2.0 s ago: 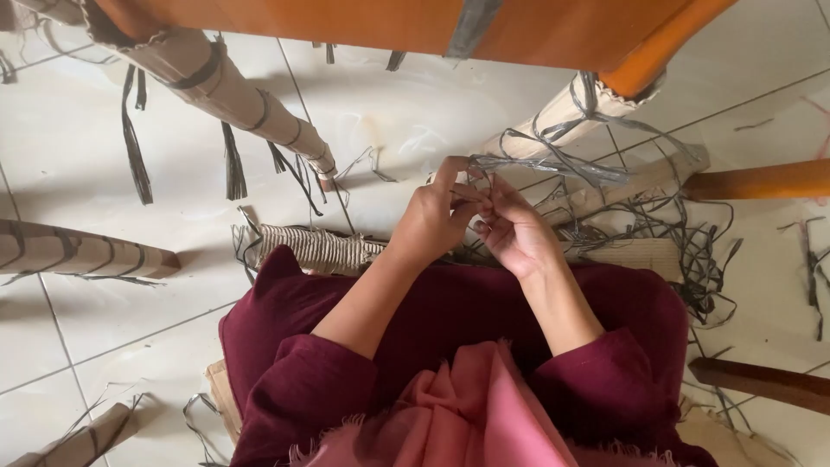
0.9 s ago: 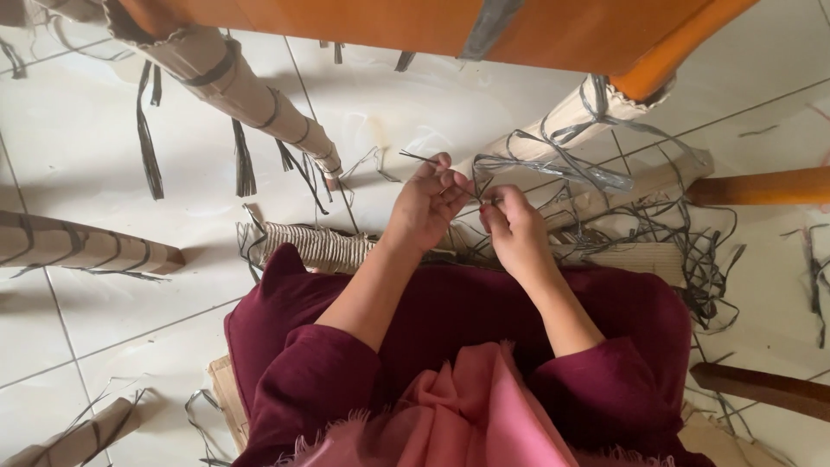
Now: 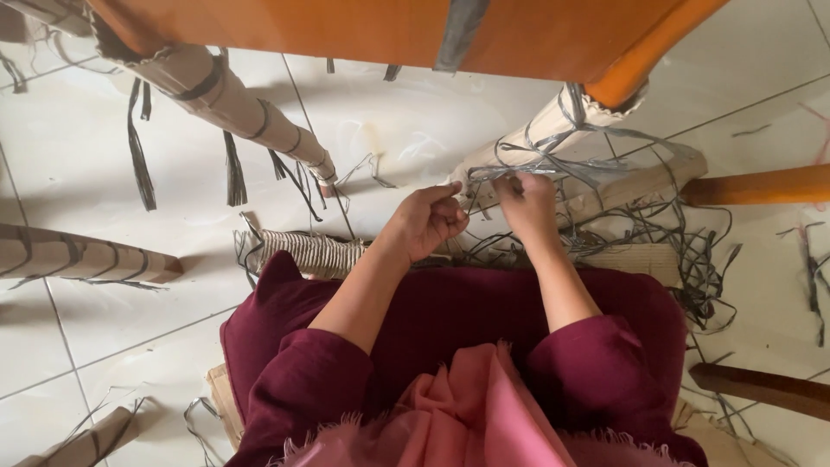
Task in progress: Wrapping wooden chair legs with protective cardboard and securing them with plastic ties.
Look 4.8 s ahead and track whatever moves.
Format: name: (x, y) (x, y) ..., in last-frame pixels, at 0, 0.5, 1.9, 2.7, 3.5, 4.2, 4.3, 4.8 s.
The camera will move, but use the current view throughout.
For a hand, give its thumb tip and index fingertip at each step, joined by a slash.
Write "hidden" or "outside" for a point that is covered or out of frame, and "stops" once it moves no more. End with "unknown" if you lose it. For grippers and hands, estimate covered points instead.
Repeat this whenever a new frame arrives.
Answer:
gray plastic tie strip: (477, 202) (481, 199) (479, 188) (482, 190) (489, 189) (484, 185) (484, 181) (474, 176)
left hand: (454, 187)/(457, 190) (475, 186)/(478, 187) (483, 188)/(477, 180) (475, 189)/(476, 187) (474, 192)/(477, 186) (459, 180)/(457, 179) (459, 180)/(455, 178) (450, 190)/(445, 186)
right hand: (497, 181)/(496, 197) (494, 212)/(489, 225) (482, 185)/(479, 193) (475, 190)/(480, 187) (499, 192)/(503, 169) (504, 188)/(502, 185) (513, 193)/(512, 191) (549, 172)/(558, 165)

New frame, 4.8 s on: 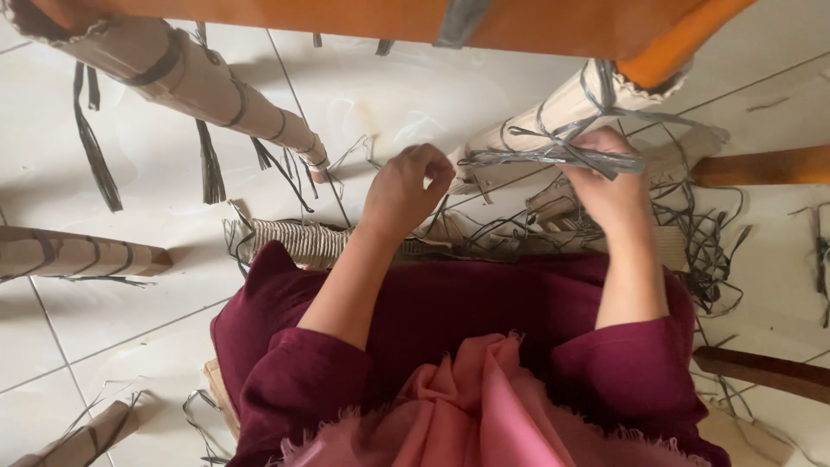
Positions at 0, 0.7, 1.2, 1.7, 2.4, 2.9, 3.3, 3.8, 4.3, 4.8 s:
gray plastic tie strip: hidden (476, 223) (482, 204) (468, 211) (516, 179) (479, 166) (471, 159) (470, 182) (471, 194) (471, 189)
left hand: (449, 174)/(444, 169) (478, 349)/(478, 345) (483, 306)/(463, 308) (456, 200)/(454, 209) (443, 206)/(427, 161) (432, 160)/(427, 121) (448, 153)/(454, 145) (450, 182)/(457, 180) (473, 180)/(470, 177) (469, 186)/(464, 182)
right hand: (556, 152)/(565, 145) (476, 228)/(469, 225) (475, 216)/(477, 210) (481, 226)/(475, 214) (574, 167)/(582, 166) (505, 162)/(501, 173) (493, 165)/(487, 168) (480, 173)/(478, 175) (463, 219)/(459, 219) (476, 189)/(471, 187)

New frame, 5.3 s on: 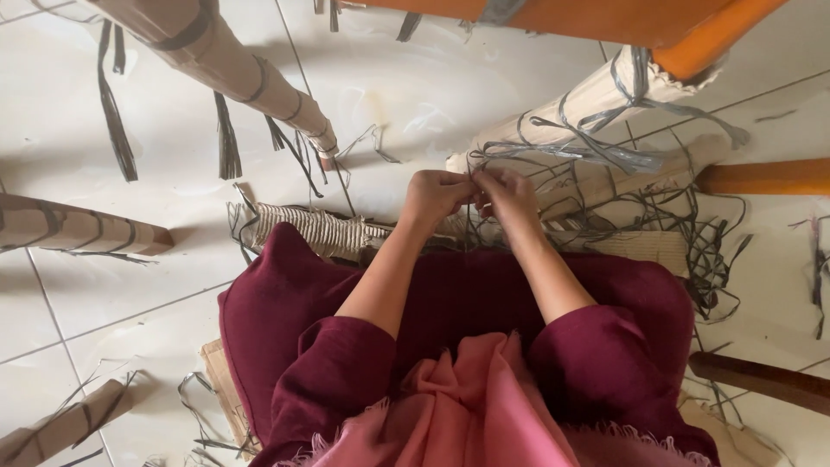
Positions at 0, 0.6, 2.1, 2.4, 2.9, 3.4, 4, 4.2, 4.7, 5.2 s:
left hand: (474, 186)/(469, 180) (469, 187)/(475, 193) (427, 160)/(437, 169) (439, 162)/(441, 178) (481, 166)/(480, 166) (483, 171)/(479, 169) (479, 179)/(478, 174) (479, 179)/(475, 174) (476, 182)/(473, 175) (474, 185)/(470, 178)
right hand: (473, 174)/(472, 181) (468, 170)/(476, 177) (499, 172)/(503, 172) (500, 166)/(508, 187) (498, 176)/(496, 176) (486, 210)/(484, 205) (489, 174)/(485, 170) (481, 171)/(481, 169) (477, 173)/(478, 169) (473, 172)/(480, 172)

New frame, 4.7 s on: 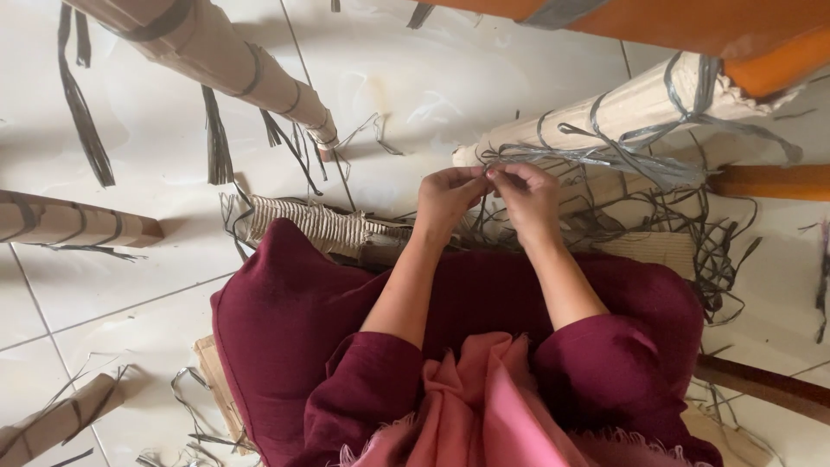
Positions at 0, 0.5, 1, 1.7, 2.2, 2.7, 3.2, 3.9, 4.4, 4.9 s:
dark gray plastic tie strip: hidden hidden hidden hidden hidden hidden (484, 213) (440, 191) (453, 182) (472, 181)
left hand: (487, 182)/(483, 173) (484, 184)/(479, 176) (479, 176)/(477, 169) (483, 175)/(482, 175) (472, 164)/(473, 162) (464, 147)/(468, 148) (439, 257)/(431, 249) (453, 249)/(449, 255) (448, 163)/(452, 160) (458, 164)/(464, 163)
right hand: (487, 171)/(489, 168) (483, 171)/(490, 170) (488, 168)/(495, 165) (485, 178)/(490, 173) (493, 194)/(486, 195) (512, 169)/(514, 171) (471, 222)/(468, 219) (444, 200)/(441, 193) (465, 224)/(462, 219) (519, 224)/(514, 201)

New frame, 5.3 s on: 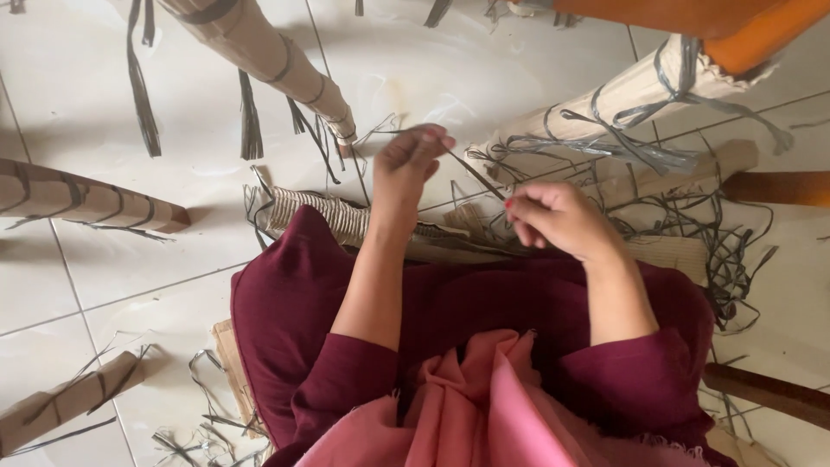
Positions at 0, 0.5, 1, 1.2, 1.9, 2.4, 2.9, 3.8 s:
dark gray plastic tie strip: (472, 170) (481, 179) (494, 169) (502, 181) (488, 175) (498, 168) (506, 170) (519, 172)
left hand: (432, 132)/(445, 131) (418, 139)/(437, 139) (453, 150)/(471, 151) (469, 154)/(489, 159) (495, 183)/(481, 164) (497, 168)/(487, 161) (499, 171)/(491, 150) (505, 166)/(496, 129)
right hand: (513, 203)/(508, 223) (537, 225)/(543, 227) (493, 219)/(497, 181) (521, 193)/(527, 197) (491, 215)/(500, 180) (505, 181)/(505, 201) (520, 210)/(528, 222) (508, 224)/(516, 236)

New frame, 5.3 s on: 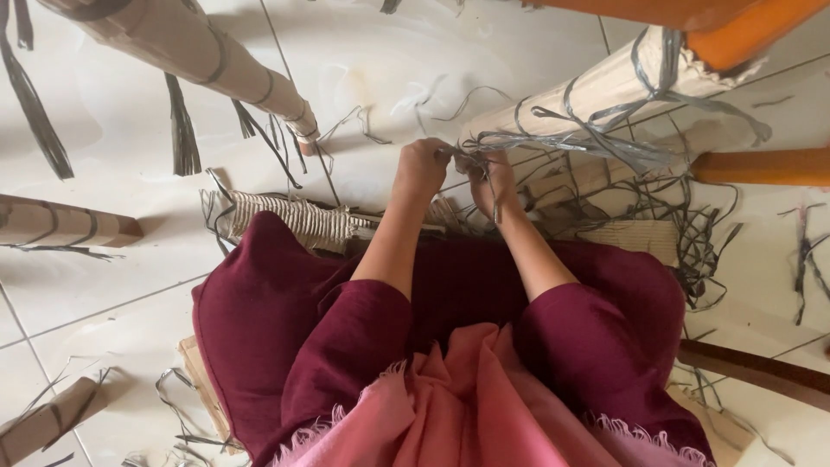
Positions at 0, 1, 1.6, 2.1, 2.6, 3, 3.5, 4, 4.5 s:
thin gray plastic tie strip: hidden (455, 203) (476, 197) (463, 182) (469, 186) (473, 189) (467, 193) (465, 193) (469, 182)
left hand: (445, 154)/(453, 148) (471, 200)/(483, 210) (486, 198)/(495, 207) (466, 165)/(455, 142) (472, 161)/(460, 152) (471, 158)/(460, 148) (469, 159)/(460, 149) (470, 167)/(456, 149) (471, 181)/(463, 175)
right hand: (462, 159)/(457, 153) (475, 169)/(478, 165) (466, 180)/(473, 178) (479, 183)/(474, 179) (484, 197)/(477, 191) (487, 207)/(481, 201) (473, 210)/(467, 209) (460, 207)/(462, 208) (474, 181)/(476, 176)

